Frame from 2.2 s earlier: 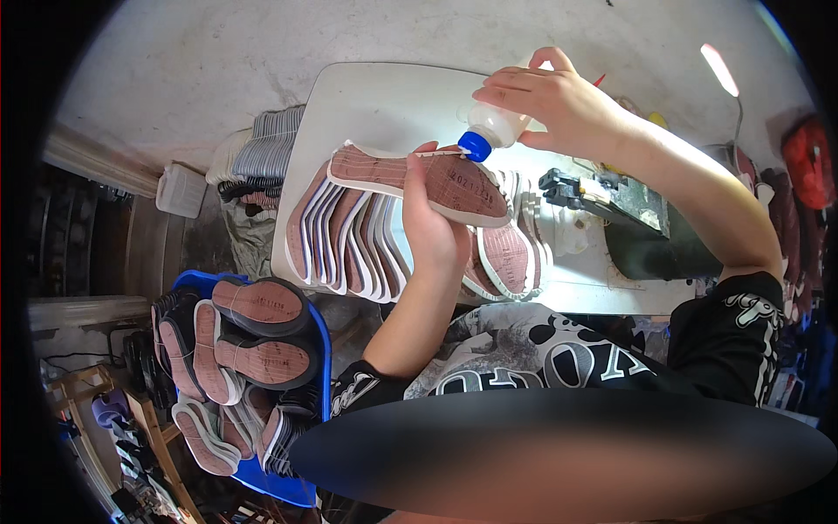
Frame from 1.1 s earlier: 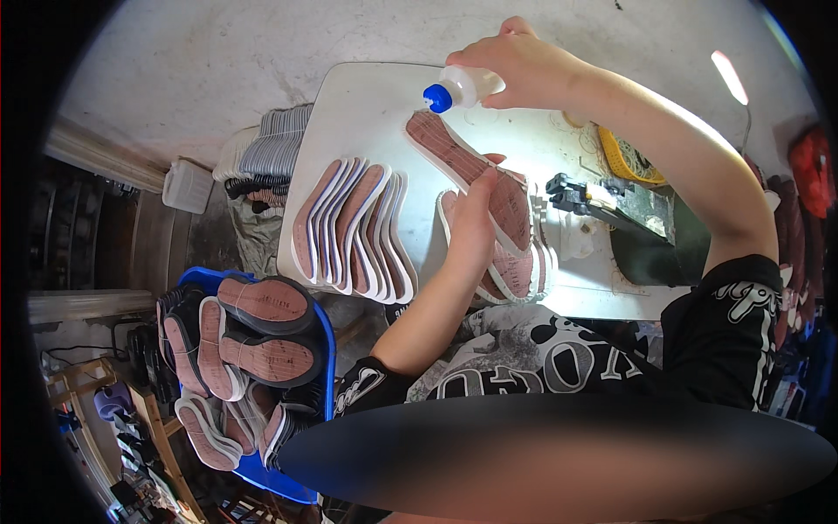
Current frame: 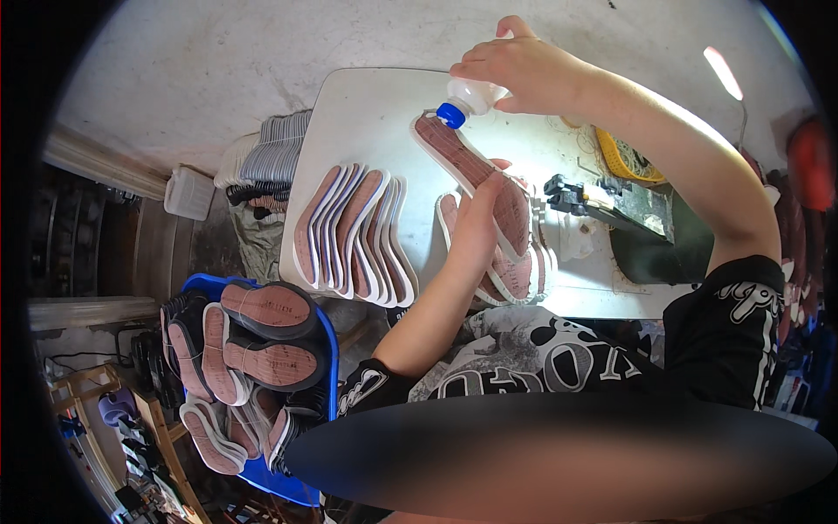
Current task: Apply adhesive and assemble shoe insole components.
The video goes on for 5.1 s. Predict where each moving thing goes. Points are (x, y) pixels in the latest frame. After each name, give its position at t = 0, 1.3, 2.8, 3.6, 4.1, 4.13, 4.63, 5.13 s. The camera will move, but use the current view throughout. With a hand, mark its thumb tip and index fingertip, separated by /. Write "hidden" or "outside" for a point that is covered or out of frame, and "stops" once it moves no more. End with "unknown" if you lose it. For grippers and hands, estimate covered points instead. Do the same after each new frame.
white glue bottle with blue cap: (475, 90) (515, 99) stops
pink insole with white edging: (477, 176) (379, 198) (507, 230) (511, 238) (509, 242) stops
left hand: (493, 178)/(507, 167) (342, 172)/(397, 155) (495, 216)/(521, 208) (500, 224)/(528, 216) (499, 229)/(525, 221) (499, 229)/(525, 222) (500, 233)/(525, 224) (493, 227)/(520, 217)
right hand: (504, 101)/(458, 75) (514, 102)/(531, 95) (546, 260)/(538, 249) (554, 254)/(543, 249) (555, 245)/(541, 255) (555, 245)/(541, 257) (549, 254)/(536, 262) (550, 250)/(537, 251)

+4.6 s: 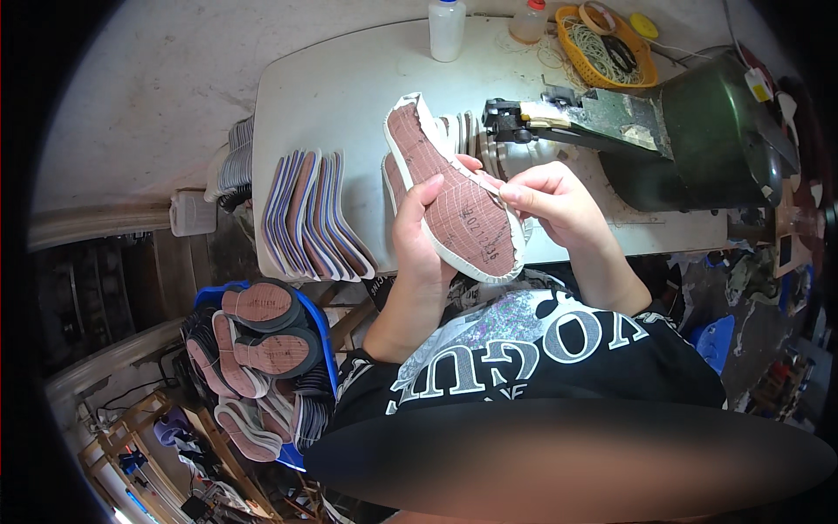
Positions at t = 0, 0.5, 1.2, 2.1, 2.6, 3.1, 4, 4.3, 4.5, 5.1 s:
pink insole with white edging: (448, 191) (447, 191) (445, 204) (447, 210) (449, 212) (452, 211) (455, 215) (454, 214) (453, 213) (446, 209)
left hand: (431, 182)/(470, 162) (424, 176)/(463, 155) (414, 178)/(455, 157) (414, 189)/(455, 175) (415, 190)/(457, 176) (420, 190)/(461, 174) (421, 191)/(467, 175) (420, 191)/(463, 176) (420, 190)/(463, 174) (416, 191)/(457, 172)
right hand: (507, 192)/(496, 205) (503, 189)/(491, 192) (493, 172)/(491, 190) (494, 175)/(495, 201) (500, 184)/(498, 204) (501, 183)/(505, 204) (498, 184)/(493, 205) (508, 185)/(502, 207) (499, 183)/(494, 204) (497, 187)/(494, 211)

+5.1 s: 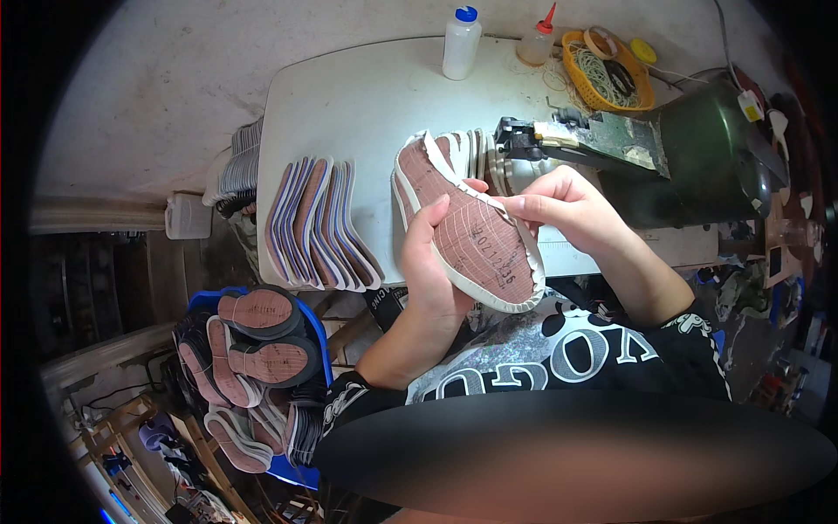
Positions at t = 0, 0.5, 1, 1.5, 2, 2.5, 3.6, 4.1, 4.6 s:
right hand: (513, 200)/(509, 223) (512, 201)/(507, 225) (525, 206)/(513, 217) (521, 218)/(523, 212) (516, 214)/(524, 210) (515, 217)/(524, 210) (515, 212)/(520, 209) (521, 206)/(525, 225) (511, 221)/(516, 237)

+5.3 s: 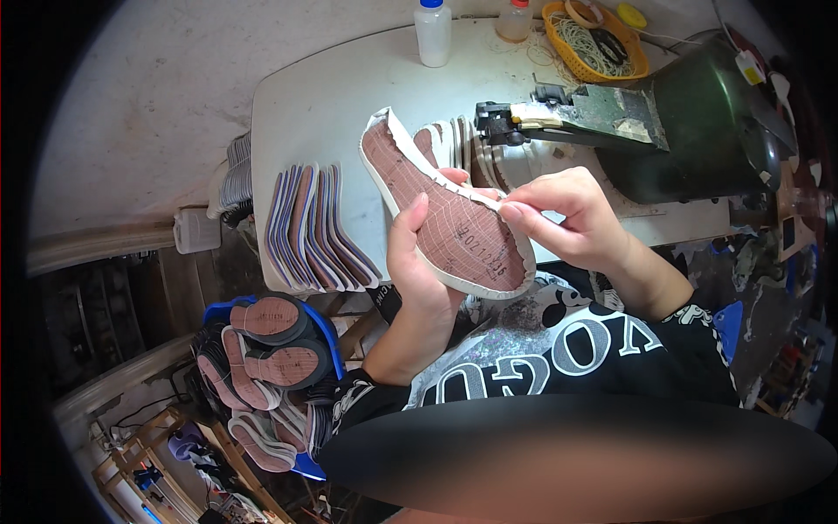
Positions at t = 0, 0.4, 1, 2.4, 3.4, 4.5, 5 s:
pink insole with white edging: (441, 210) (452, 209) (441, 196) (467, 202) (396, 216) (398, 229) (405, 232)
left hand: (414, 201)/(459, 176) (439, 204)/(474, 154) (429, 190)/(451, 139) (452, 200)/(456, 134) (364, 185)/(398, 201) (370, 215)/(407, 243) (383, 217)/(414, 250)
right hand: (509, 210)/(509, 216) (508, 206)/(526, 230) (490, 197)/(517, 210) (514, 225)/(527, 252) (487, 199)/(488, 219) (455, 215)/(431, 188) (467, 221)/(445, 198)

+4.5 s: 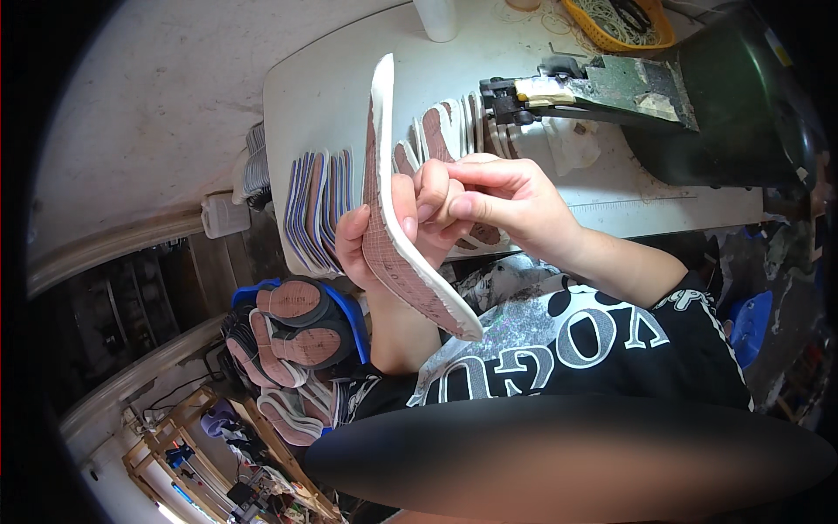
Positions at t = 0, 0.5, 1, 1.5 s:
pink insole with white edging: (389, 225) (398, 227) (388, 212) (393, 182)
left hand: (358, 213)/(400, 239) (374, 213)/(409, 244) (365, 221)/(400, 241) (377, 149)/(395, 142)
right hand: (456, 203)/(432, 175) (471, 209)/(448, 185) (474, 175)/(469, 195) (419, 180)/(421, 190)

